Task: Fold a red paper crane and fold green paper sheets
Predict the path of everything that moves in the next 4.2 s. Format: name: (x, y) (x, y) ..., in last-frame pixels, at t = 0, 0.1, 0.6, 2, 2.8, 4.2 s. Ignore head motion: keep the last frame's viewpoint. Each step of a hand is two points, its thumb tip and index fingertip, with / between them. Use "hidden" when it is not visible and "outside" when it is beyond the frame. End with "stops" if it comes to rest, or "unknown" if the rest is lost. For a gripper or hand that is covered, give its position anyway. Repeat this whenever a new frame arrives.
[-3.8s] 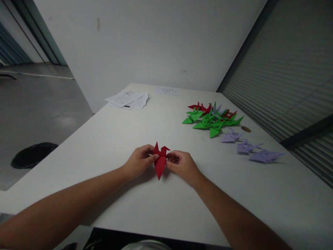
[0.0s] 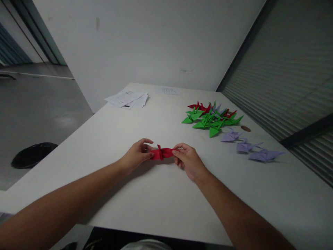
left hand: (155, 155)/(153, 144) (154, 153)/(152, 144) (153, 150)/(149, 146) (151, 151)/(148, 151) (153, 155)/(150, 158) (156, 168)/(157, 166)
right hand: (171, 151)/(174, 150) (172, 151)/(175, 151) (175, 151)/(177, 152) (174, 150)/(179, 150) (175, 148)/(179, 143) (170, 153)/(171, 146)

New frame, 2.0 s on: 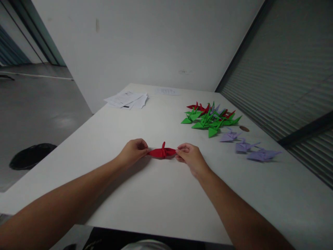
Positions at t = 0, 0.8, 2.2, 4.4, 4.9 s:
red paper crane: (163, 153) (163, 152) (165, 152) (288, 171) (298, 175)
left hand: (150, 150)/(147, 150) (153, 155)/(150, 157) (156, 167)/(157, 165) (152, 159)/(155, 154) (158, 147)/(158, 138)
right hand: (173, 150)/(178, 150) (174, 147)/(178, 143) (170, 153)/(170, 145) (305, 173)/(305, 176) (200, 158)/(199, 151)

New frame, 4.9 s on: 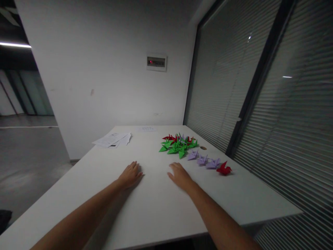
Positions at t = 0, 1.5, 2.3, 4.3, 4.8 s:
right hand: (169, 172)/(168, 168) (150, 174)/(158, 165) (150, 174)/(157, 166) (151, 176)/(152, 176) (183, 149)/(185, 147)

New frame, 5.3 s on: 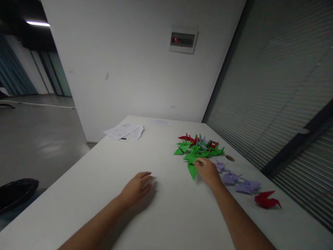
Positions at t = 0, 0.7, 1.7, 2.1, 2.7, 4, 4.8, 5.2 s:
green origami paper: (193, 169) (154, 180) (162, 180) (161, 183) (154, 190) (156, 183) (157, 192) (155, 192)
left hand: (151, 186)/(154, 179) (154, 185)/(155, 182) (146, 176)/(142, 181) (148, 184)/(148, 179) (152, 183)/(153, 186) (147, 180)/(150, 179) (150, 185)/(152, 190) (150, 184)/(151, 190)
right hand: (195, 163)/(194, 165) (157, 183)/(154, 183) (167, 177)/(168, 177) (165, 180)/(166, 180) (162, 185)/(162, 185) (162, 182)/(161, 185) (166, 182)/(168, 188) (158, 187)/(164, 186)

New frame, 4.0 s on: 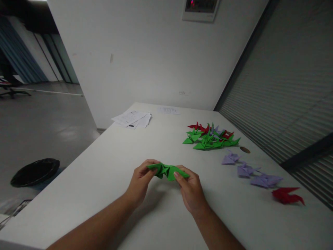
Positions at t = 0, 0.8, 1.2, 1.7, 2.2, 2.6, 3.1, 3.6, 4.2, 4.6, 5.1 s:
green origami paper: (166, 172) (168, 180) (165, 180) (169, 179) (168, 182) (171, 172) (168, 171) (169, 170) (167, 178) (165, 182) (164, 183)
left hand: (157, 169)/(160, 167) (160, 174)/(162, 178) (161, 172)/(161, 178) (168, 187)/(166, 171) (167, 189)/(166, 175) (163, 179)/(160, 174) (163, 175)/(161, 179) (157, 169)/(154, 175) (141, 161)/(156, 164) (163, 187)/(160, 172) (162, 182)/(152, 176)
right hand: (174, 172)/(172, 174) (178, 171)/(179, 177) (169, 176)/(175, 175) (172, 178)/(176, 170) (176, 179)/(176, 170) (181, 171)/(181, 170) (176, 179)/(173, 179) (181, 171)/(179, 172) (178, 178)/(179, 180) (175, 182)/(176, 184) (176, 176)/(177, 177)

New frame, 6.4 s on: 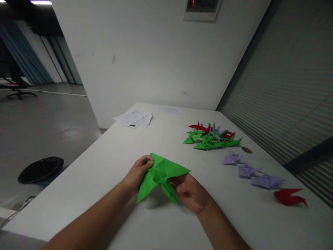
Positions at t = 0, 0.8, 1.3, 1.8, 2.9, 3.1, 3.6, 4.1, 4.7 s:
green origami paper: (161, 174) (160, 169) (168, 159) (169, 161) (166, 165) (165, 164) (166, 175) (165, 180) (165, 180)
left hand: (155, 162)/(152, 162) (147, 156)/(143, 154) (145, 160)/(145, 147) (156, 168)/(148, 149) (151, 162)/(146, 150) (151, 166)/(148, 149) (152, 160)/(151, 155) (148, 176)/(156, 166) (149, 179)/(158, 159)
right hand: (175, 187)/(168, 170) (180, 170)/(175, 166) (180, 163)/(182, 166) (178, 168)/(180, 172) (178, 166)/(181, 165) (178, 165)/(181, 165) (175, 174)/(175, 169) (180, 179)/(180, 166) (181, 181)/(176, 164)

